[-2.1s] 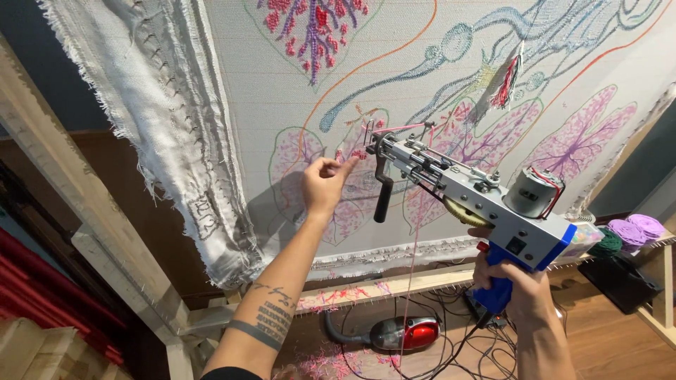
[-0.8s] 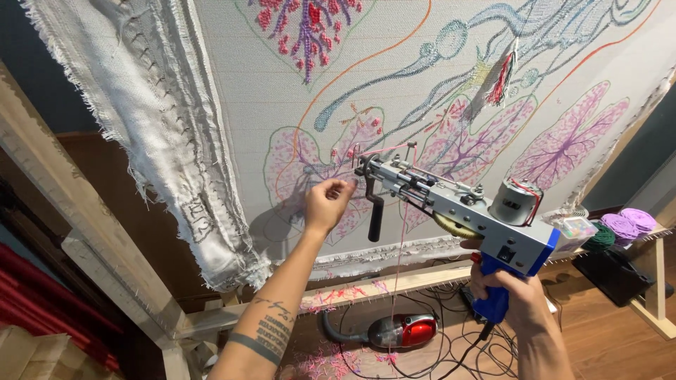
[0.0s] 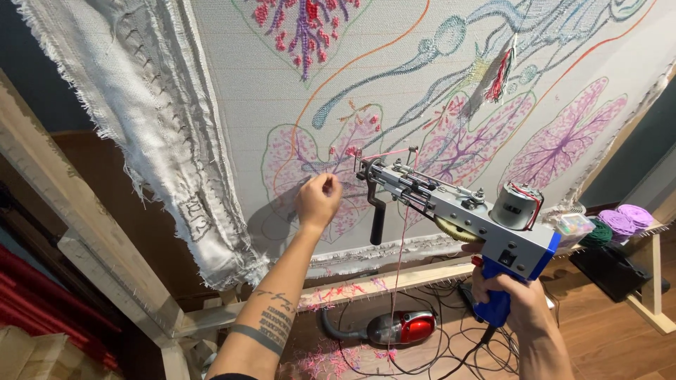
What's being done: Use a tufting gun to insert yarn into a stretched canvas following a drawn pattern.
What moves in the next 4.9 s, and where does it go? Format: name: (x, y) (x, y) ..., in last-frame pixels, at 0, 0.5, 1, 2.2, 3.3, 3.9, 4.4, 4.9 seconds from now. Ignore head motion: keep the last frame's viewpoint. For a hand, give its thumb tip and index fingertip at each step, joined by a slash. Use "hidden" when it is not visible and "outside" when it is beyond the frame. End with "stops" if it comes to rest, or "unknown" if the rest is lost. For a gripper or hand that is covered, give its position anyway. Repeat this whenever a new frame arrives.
grey and blue tufting gun: (470, 222) (456, 227) (454, 235) (450, 227) (445, 219) (431, 204) (426, 201) (395, 194)
pink yarn strand: (401, 248) (391, 257) (379, 260) (383, 270) (376, 255) (365, 232) (357, 226) (347, 214)
left hand: (337, 181)/(338, 188) (386, 231)/(386, 220) (384, 242)/(383, 243) (381, 232)/(376, 234) (379, 220)/(375, 227) (370, 204)/(367, 213) (367, 200)/(361, 211) (358, 188)/(354, 192)
right hand: (490, 284)/(469, 249) (487, 293)/(468, 274) (487, 296)/(475, 280) (483, 290)/(464, 268) (465, 279)/(453, 254) (445, 264)/(432, 237) (439, 258)/(427, 233) (398, 240)/(394, 235)

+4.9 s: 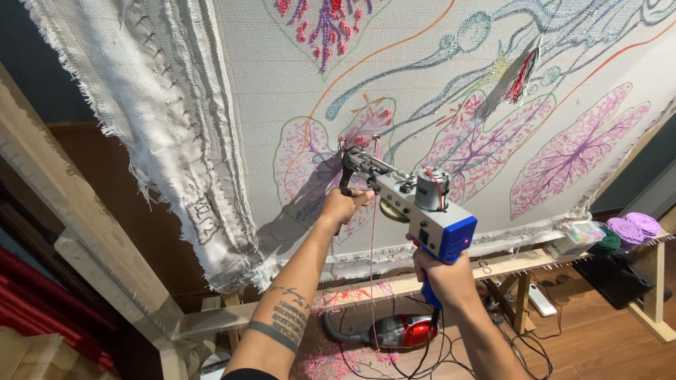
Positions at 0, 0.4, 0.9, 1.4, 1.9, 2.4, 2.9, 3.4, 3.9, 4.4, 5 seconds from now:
grey and blue tufting gun: (412, 206) (405, 196) (416, 194) (462, 213) (479, 216) (494, 219) (491, 231) stops
pink yarn strand: (373, 237) (372, 225) (384, 224) (396, 242) (406, 249) (407, 258) (399, 265) (406, 267) stops
left hand: (371, 196)/(366, 200) (365, 189)/(362, 191) (372, 186)/(372, 186) (400, 208)/(402, 207) (412, 212)/(415, 216) (417, 226)/(415, 228) (403, 242)/(404, 241) (410, 236)/(408, 235) (410, 234)/(415, 236) (406, 234)/(414, 234) (403, 235)/(413, 233)
right hand: (418, 258)/(413, 253) (409, 248)/(404, 230) (419, 249)/(416, 226) (481, 276)/(459, 245) (501, 286)/(480, 252) (514, 295)/(489, 260) (518, 304)/(496, 266) (516, 305)/(487, 275) (515, 306)/(487, 275) (514, 302)/(491, 271) (509, 298)/(494, 271)

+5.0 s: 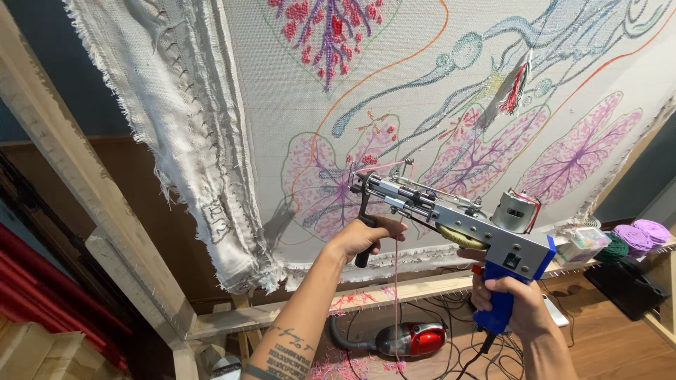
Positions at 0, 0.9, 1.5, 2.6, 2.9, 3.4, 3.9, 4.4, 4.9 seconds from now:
grey and blue tufting gun: (473, 227) (453, 220) (442, 210) (407, 196) (406, 192) (425, 194) (471, 220) (495, 226) (477, 240)
pink yarn strand: (397, 259) (386, 240) (380, 217) (367, 200) (366, 193) (378, 193) (405, 223) (431, 235) (431, 235)
left hand: (395, 231)/(404, 230) (400, 223)/(400, 226) (394, 210)/(393, 214) (373, 192)/(374, 196) (371, 188)/(372, 191) (385, 195)/(379, 197) (411, 209)/(410, 216) (348, 171)/(361, 178) (381, 234)/(384, 220)
right hand: (491, 286)/(478, 262) (470, 277)/(452, 252) (458, 265)/(441, 243) (406, 243)/(405, 222) (404, 237)/(401, 220) (429, 248)/(425, 227) (483, 281)/(475, 260) (498, 293)/(488, 259) (486, 301)/(470, 272)

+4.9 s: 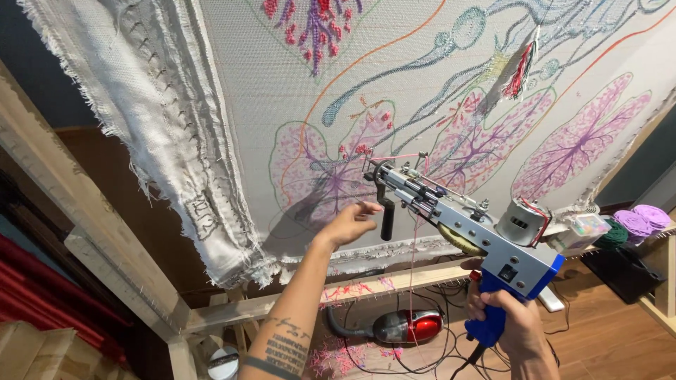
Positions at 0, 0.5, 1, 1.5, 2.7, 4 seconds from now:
grey and blue tufting gun: (477, 234) (454, 243) (461, 235) (445, 218) (432, 205) (419, 185)
pink yarn strand: (413, 253) (392, 259) (392, 256) (396, 236) (381, 216) (377, 188)
left hand: (377, 226)/(380, 211) (395, 223)/(384, 232) (399, 229)/(397, 231) (399, 215)/(399, 211) (390, 204)/(389, 203) (385, 183)/(383, 183)
right hand: (486, 299)/(469, 267) (474, 310)/(468, 282) (477, 300)/(463, 263) (457, 275)/(451, 253) (440, 262)/(430, 237) (424, 236)/(423, 221)

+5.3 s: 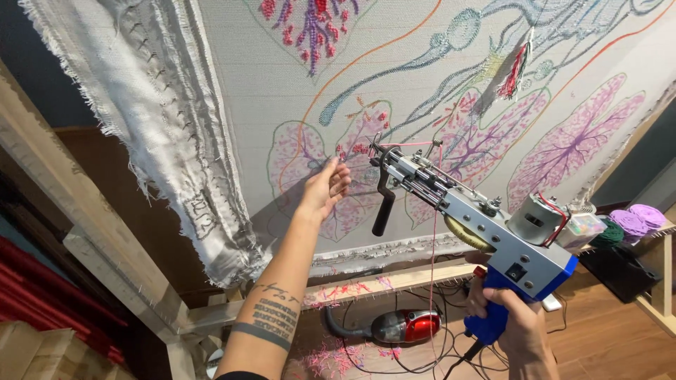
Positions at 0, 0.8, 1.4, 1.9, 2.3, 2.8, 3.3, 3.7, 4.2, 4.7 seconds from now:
grey and blue tufting gun: (484, 226) (493, 238) (481, 250) (448, 252) (451, 244) (463, 246) (467, 245) (466, 237) (477, 209) (481, 197)
pink yarn strand: (433, 248) (433, 248) (433, 248) (392, 289) (400, 294) (413, 296) (398, 300) (399, 296) (402, 260) (401, 239)
left hand: (337, 162)/(345, 168) (354, 173)/(353, 163) (391, 238)/(392, 214) (383, 269)/(388, 258) (381, 265)/(385, 258) (387, 259)/(384, 255) (394, 271)/(401, 272) (394, 242)/(398, 252) (407, 215)/(404, 217) (412, 192)/(404, 197)
right hand: (488, 294)/(472, 257) (499, 306)/(493, 272) (495, 315)/(472, 279) (487, 308)/(463, 289) (489, 294)/(467, 275) (503, 297)/(471, 275) (511, 300)/(484, 268) (501, 294)/(480, 272) (500, 274)/(487, 244) (495, 263)/(482, 230)

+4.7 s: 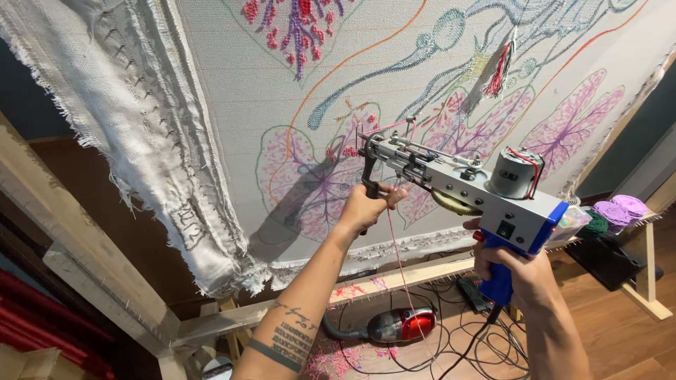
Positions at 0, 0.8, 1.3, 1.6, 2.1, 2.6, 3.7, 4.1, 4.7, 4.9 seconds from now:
grey and blue tufting gun: (470, 193) (455, 184) (453, 183) (449, 181) (409, 166) (408, 160) (487, 180) (490, 184) (469, 189) (465, 187)
pink yarn strand: (394, 237) (378, 231) (377, 230) (375, 228) (375, 211) (393, 205) (422, 224) (421, 238) (406, 244) (420, 239)
left hand: (403, 192)/(394, 197) (391, 188)/(384, 189) (389, 187)/(383, 188) (388, 185)/(379, 190) (373, 166)/(369, 166) (373, 156)/(369, 153) (419, 185)/(419, 185) (417, 198)/(416, 197) (406, 210)/(404, 209) (407, 210)/(405, 205)
right hand: (486, 257)/(472, 226) (463, 244)/(461, 234) (460, 245)/(459, 236) (460, 245)/(450, 217) (412, 217)/(411, 213) (414, 208)/(407, 193) (507, 255)/(489, 212) (513, 259)/(496, 219) (493, 256)/(470, 225) (490, 253)/(466, 224)

